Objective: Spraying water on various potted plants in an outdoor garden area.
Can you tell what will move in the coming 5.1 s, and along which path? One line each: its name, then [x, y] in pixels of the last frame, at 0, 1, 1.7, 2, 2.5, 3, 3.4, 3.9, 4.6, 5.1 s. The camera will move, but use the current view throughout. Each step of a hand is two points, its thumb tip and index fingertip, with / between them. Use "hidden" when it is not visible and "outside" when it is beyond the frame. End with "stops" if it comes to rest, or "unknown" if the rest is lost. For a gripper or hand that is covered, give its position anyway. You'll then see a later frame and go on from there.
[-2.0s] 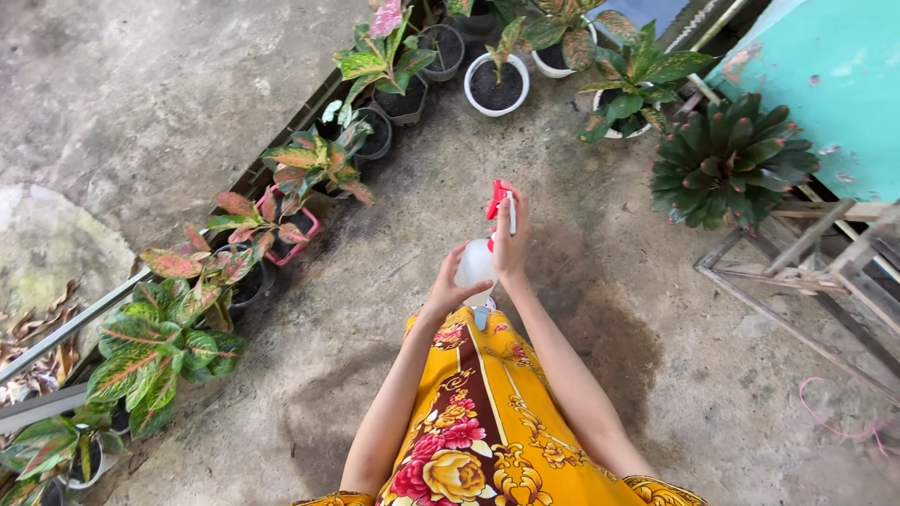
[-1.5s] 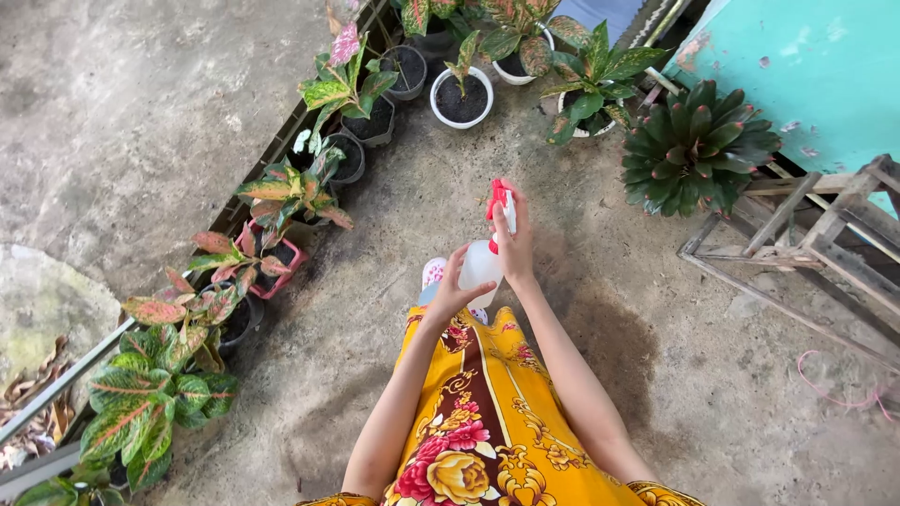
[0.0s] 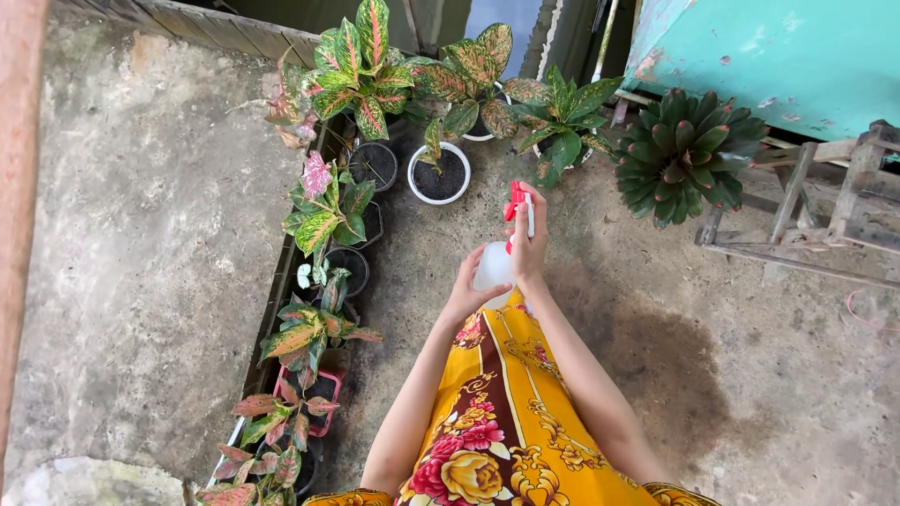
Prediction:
white spray bottle with red nozzle: [499, 259] [498, 184] [484, 153] [474, 155] [465, 166] [446, 147] [427, 143] [403, 141] [387, 142] [377, 155]
left hand: [512, 285]/[485, 241] [511, 214]/[486, 175] [502, 184]/[473, 150] [496, 183]/[464, 154] [490, 192]/[453, 163] [470, 172]/[434, 145] [454, 164]/[416, 141] [433, 163]/[396, 145] [418, 162]/[379, 146] [409, 173]/[369, 160]
right hand: [522, 203]/[521, 184] [527, 124]/[523, 110] [503, 86]/[498, 76] [485, 89]/[478, 79] [470, 100]/[462, 89] [448, 77]/[442, 67] [421, 74]/[413, 65] [389, 72]/[381, 61] [369, 79]/[361, 68] [353, 95]/[344, 85]

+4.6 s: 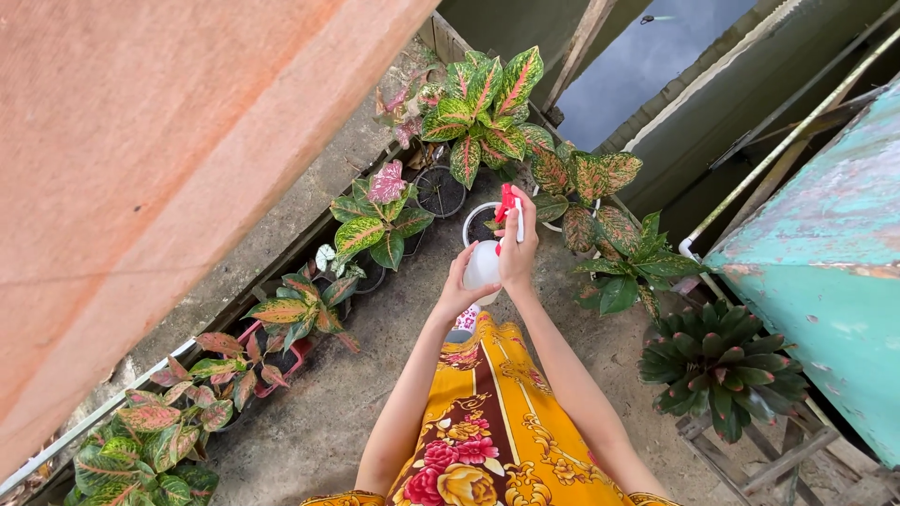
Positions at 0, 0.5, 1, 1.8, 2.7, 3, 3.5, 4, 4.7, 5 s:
white spray bottle with red nozzle: [488, 257] [471, 263] [447, 292] [449, 311] [532, 337] [566, 362] [589, 397] [594, 417] [591, 430] [589, 431]
left hand: [501, 286]/[475, 241] [487, 290]/[458, 247] [468, 314]/[437, 275] [467, 332]/[437, 289] [534, 365]/[520, 306] [558, 391]/[556, 332] [572, 417]/[579, 360] [574, 435]/[586, 380] [569, 450]/[590, 395] [566, 448]/[587, 395]
right hand: [514, 210]/[513, 189] [490, 213]/[487, 193] [455, 243]/[451, 224] [462, 266]/[459, 242] [585, 307]/[585, 282] [631, 347]/[633, 323] [663, 396]/[667, 374] [672, 427]/[677, 405] [670, 451]/[676, 431] [668, 457]/[676, 434]

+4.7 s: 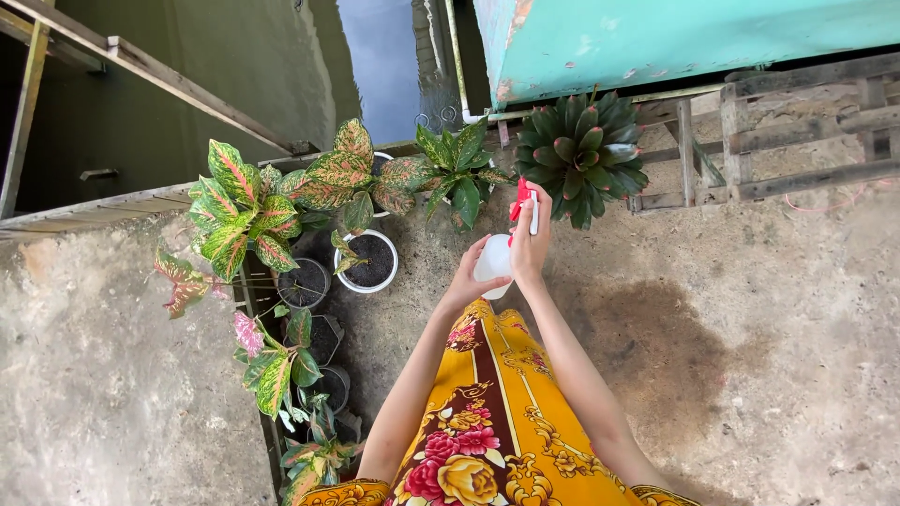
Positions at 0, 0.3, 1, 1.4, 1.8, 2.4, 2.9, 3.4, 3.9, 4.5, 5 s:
white spray bottle with red nozzle: [498, 252] [496, 254] [480, 265] [477, 273] [479, 279] [507, 283] [527, 285] [543, 287] [544, 287] [516, 296] [496, 308]
left hand: [511, 280]/[487, 233] [508, 281]/[486, 236] [494, 291]/[470, 245] [490, 298]/[467, 251] [492, 305]/[469, 257] [518, 309]/[492, 264] [537, 312]/[506, 268] [553, 316]/[517, 267] [559, 312]/[518, 268] [537, 317]/[493, 281] [514, 327]/[472, 293]
right hand: [531, 200]/[528, 183] [530, 205]/[527, 186] [507, 215]/[505, 193] [503, 225]/[500, 204] [508, 233]/[506, 210] [525, 239]/[533, 211] [536, 269]/[537, 243] [562, 281]/[555, 268] [561, 276]/[551, 262] [529, 281]/[518, 269] [505, 294]/[495, 282]

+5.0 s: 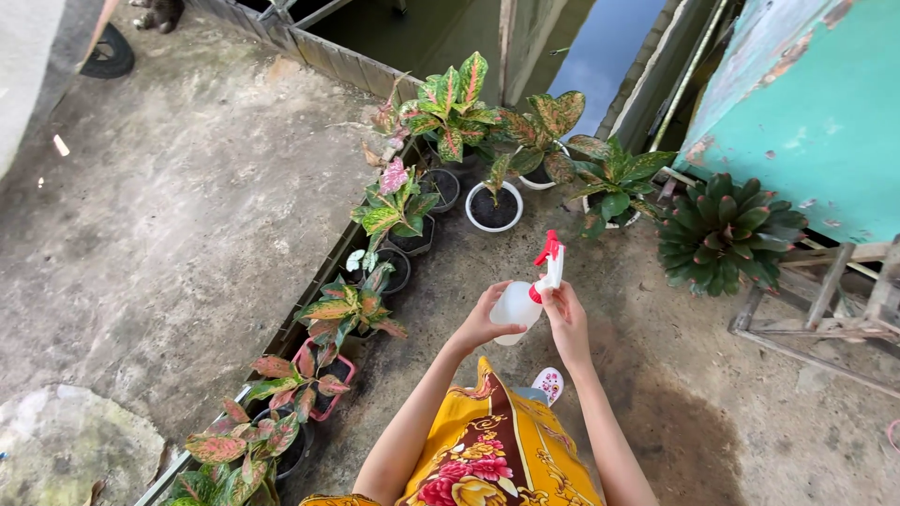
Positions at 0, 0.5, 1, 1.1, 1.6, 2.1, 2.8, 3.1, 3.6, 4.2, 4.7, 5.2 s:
white spray bottle with red nozzle: [523, 301] [506, 312] [491, 327] [488, 331] [500, 346] [517, 372] [536, 423] [531, 434] [509, 435] [469, 433] [445, 439] [444, 449]
left hand: [525, 329]/[510, 281] [507, 340]/[493, 293] [490, 358]/[481, 308] [486, 361]/[480, 311] [497, 376]/[491, 325] [514, 401]/[505, 345] [535, 455]/[517, 392] [533, 466]/[512, 403] [514, 466]/[491, 408] [478, 461]/[456, 405] [450, 473]/[435, 414] [450, 484]/[438, 420]
right hand: [542, 287]/[539, 276] [523, 299]/[523, 288] [508, 313]/[509, 300] [507, 316]/[507, 304] [517, 324]/[514, 318] [530, 342]/[538, 320] [544, 391]/[548, 367] [535, 400]/[540, 376] [506, 402]/[509, 383] [464, 396]/[469, 379] [445, 402]/[452, 386] [444, 408]/[451, 395]

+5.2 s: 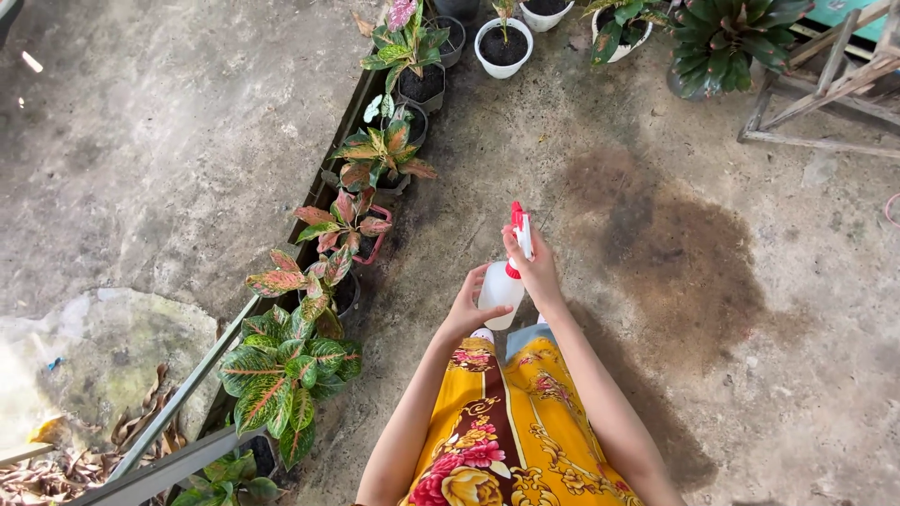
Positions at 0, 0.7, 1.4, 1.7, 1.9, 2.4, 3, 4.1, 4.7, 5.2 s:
white spray bottle with red nozzle: [505, 281] [514, 301] [537, 354] [526, 356] [520, 352] [508, 330] [495, 319] [477, 333] [480, 342] [481, 363]
left hand: [514, 313]/[490, 264] [520, 336]/[497, 285] [547, 383]/[516, 330] [541, 381]/[507, 332] [538, 378]/[504, 331] [526, 355]/[494, 312] [507, 344]/[484, 299] [488, 361]/[469, 314] [496, 371]/[470, 324] [496, 389]/[469, 343]
right hand: [503, 235]/[505, 228] [520, 255]/[520, 245] [535, 315]/[536, 302] [528, 307]/[521, 305] [517, 297]/[512, 300] [518, 270]/[508, 288] [516, 261]/[502, 277] [498, 280]/[486, 298] [494, 288]/[483, 306] [490, 308]/[481, 322]

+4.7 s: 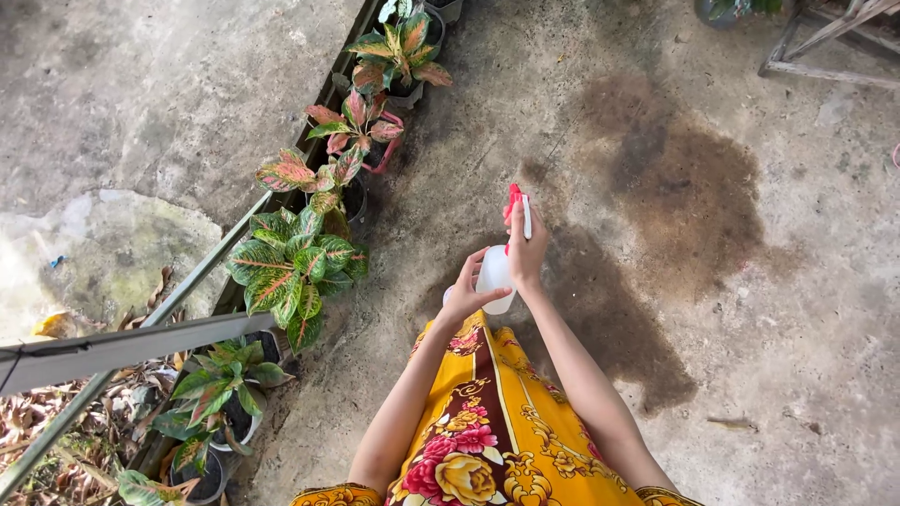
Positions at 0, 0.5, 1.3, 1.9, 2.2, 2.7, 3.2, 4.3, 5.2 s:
white spray bottle with red nozzle: [498, 263] [498, 283] [476, 305] [445, 310] [428, 309] [414, 309] [409, 315] [415, 311] [472, 284]
left hand: [511, 292]/[486, 249] [510, 310]/[484, 268] [496, 327]/[464, 288] [469, 331]/[438, 294] [452, 330]/[421, 295] [437, 331]/[411, 294] [430, 337]/[406, 298] [433, 335]/[413, 291] [488, 309]/[462, 269]
right hand: [518, 204]/[504, 226] [513, 225]/[501, 240] [480, 247]/[472, 264] [439, 254]/[434, 268] [416, 253]/[415, 268] [406, 251]/[403, 266] [405, 258]/[402, 274] [422, 257]/[415, 279] [481, 226]/[472, 249]

